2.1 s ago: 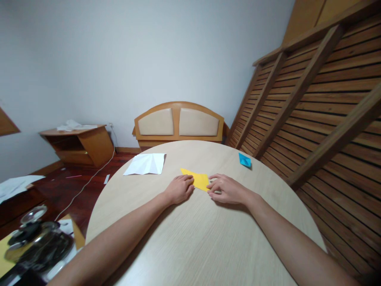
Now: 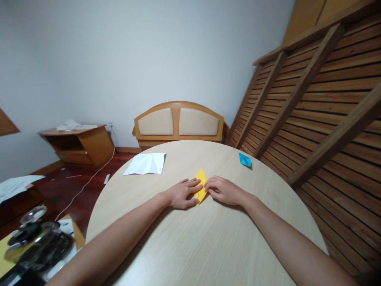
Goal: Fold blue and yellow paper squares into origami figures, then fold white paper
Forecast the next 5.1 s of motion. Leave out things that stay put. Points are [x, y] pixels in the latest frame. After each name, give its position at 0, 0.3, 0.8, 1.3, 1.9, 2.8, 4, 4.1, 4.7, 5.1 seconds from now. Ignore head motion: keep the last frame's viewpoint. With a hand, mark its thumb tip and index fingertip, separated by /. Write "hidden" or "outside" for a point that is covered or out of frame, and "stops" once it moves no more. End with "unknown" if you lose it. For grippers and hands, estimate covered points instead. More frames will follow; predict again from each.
left hand: [199, 203]/[206, 187] [197, 206]/[207, 187] [197, 206]/[204, 184] [198, 205]/[206, 187] [196, 200]/[208, 189] [197, 199]/[205, 188] [200, 202]/[203, 184] [200, 203]/[203, 184] [197, 188]/[201, 184] [198, 187]/[200, 181]
right hand: [210, 191]/[204, 193] [205, 191]/[203, 188] [204, 191]/[199, 180] [205, 186]/[202, 175] [198, 206]/[195, 180] [210, 181]/[207, 172] [203, 204]/[200, 184] [203, 205]/[199, 184] [205, 188]/[199, 184] [202, 187]/[202, 184]

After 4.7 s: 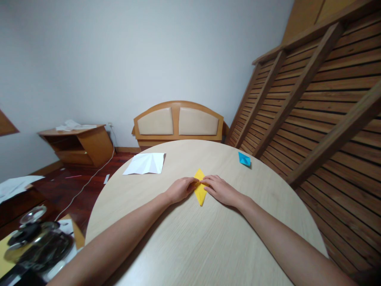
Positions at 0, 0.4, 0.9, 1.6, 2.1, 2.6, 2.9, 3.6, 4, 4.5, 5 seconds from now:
yellow origami paper: [201, 188] [200, 188] [200, 188] [201, 188] [201, 189] [202, 190] [201, 190] [201, 191] [203, 194] stops
left hand: [197, 187]/[200, 184] [197, 187]/[199, 180] [196, 186]/[198, 179] [191, 188]/[199, 185] [191, 188]/[197, 185] [192, 182]/[192, 182] [193, 181]/[193, 178] [195, 183]/[193, 182] [197, 185]/[195, 184] [197, 183]/[195, 181] [198, 183]/[198, 185]
right hand: [204, 187]/[199, 183] [202, 186]/[201, 183] [203, 188]/[202, 183] [211, 191]/[207, 190] [212, 188]/[209, 186] [207, 183]/[205, 182] [207, 181]/[205, 180] [205, 180]/[205, 180] [201, 182]/[203, 180] [201, 178]/[203, 180] [204, 175]/[202, 177]

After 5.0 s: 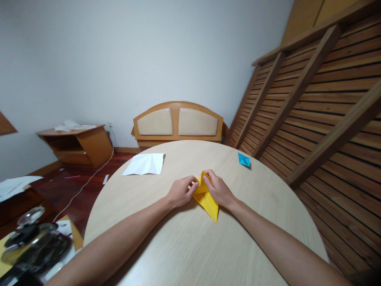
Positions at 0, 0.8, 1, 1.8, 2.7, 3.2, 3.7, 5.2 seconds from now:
yellow origami paper: [205, 196] [204, 193] [203, 191] [200, 190] [196, 190] [198, 185] [195, 184] [201, 190]
left hand: [198, 184]/[198, 186] [195, 183]/[194, 184] [194, 183]/[192, 183] [190, 181]/[189, 171] [181, 174]/[184, 173] [198, 191]/[200, 181] [194, 188]/[192, 177] [198, 196]/[202, 181]
right hand: [204, 176]/[202, 178] [196, 191]/[198, 171] [197, 194]/[198, 170] [200, 192]/[199, 182] [200, 201]/[197, 193] [203, 192]/[197, 188] [195, 198]/[195, 181] [198, 197]/[197, 179]

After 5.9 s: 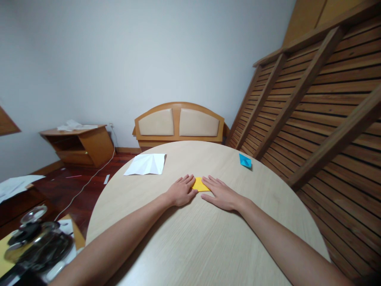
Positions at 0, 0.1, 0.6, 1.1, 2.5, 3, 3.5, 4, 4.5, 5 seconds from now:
left hand: [198, 191]/[197, 179] [198, 190]/[196, 178] [197, 189]/[196, 179] [196, 189]/[196, 179] [197, 190]/[198, 189] [197, 189]/[198, 187] [197, 188]/[197, 188] [194, 187]/[197, 187] [196, 191]/[201, 189] [196, 190]/[200, 183]
right hand: [201, 196]/[200, 180] [201, 196]/[200, 180] [203, 198]/[201, 181] [202, 199]/[197, 184] [204, 192]/[202, 188] [204, 190]/[205, 191] [205, 186]/[204, 189] [206, 187]/[201, 186] [206, 189]/[199, 188] [205, 196]/[201, 192]

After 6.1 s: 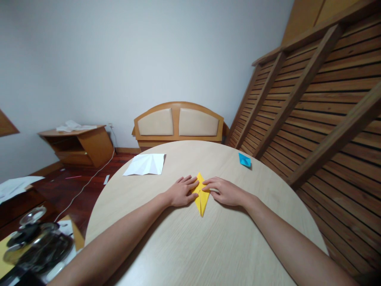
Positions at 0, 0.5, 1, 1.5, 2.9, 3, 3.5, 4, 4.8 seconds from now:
left hand: [198, 196]/[201, 182] [199, 198]/[202, 183] [199, 199]/[205, 186] [199, 199]/[205, 189] unknown
right hand: [211, 192]/[201, 191] [212, 194]/[201, 192] [213, 193]/[202, 192] [213, 192]/[205, 191] [212, 191]/[206, 192] [211, 191]/[206, 192] [208, 189]/[204, 190] [205, 192]/[202, 182] [205, 202]/[201, 181]

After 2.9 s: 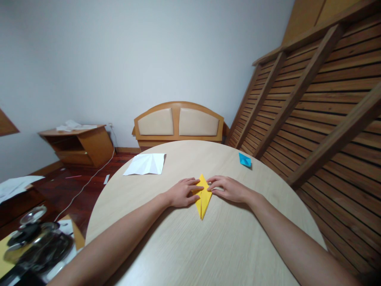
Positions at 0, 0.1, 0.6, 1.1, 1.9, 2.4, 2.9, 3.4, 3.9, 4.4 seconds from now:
yellow origami paper: [203, 195] [203, 195] [203, 195] [203, 196] [204, 195] [204, 195] [204, 196] [200, 191] [201, 189] [201, 186]
right hand: [212, 191]/[207, 192] [212, 191]/[206, 192] [208, 189]/[205, 190] [205, 192]/[203, 182] [205, 202]/[201, 181] [205, 202]/[203, 179] [206, 202]/[202, 180] [203, 197]/[197, 187] [207, 204]/[197, 188] [211, 191]/[199, 186]

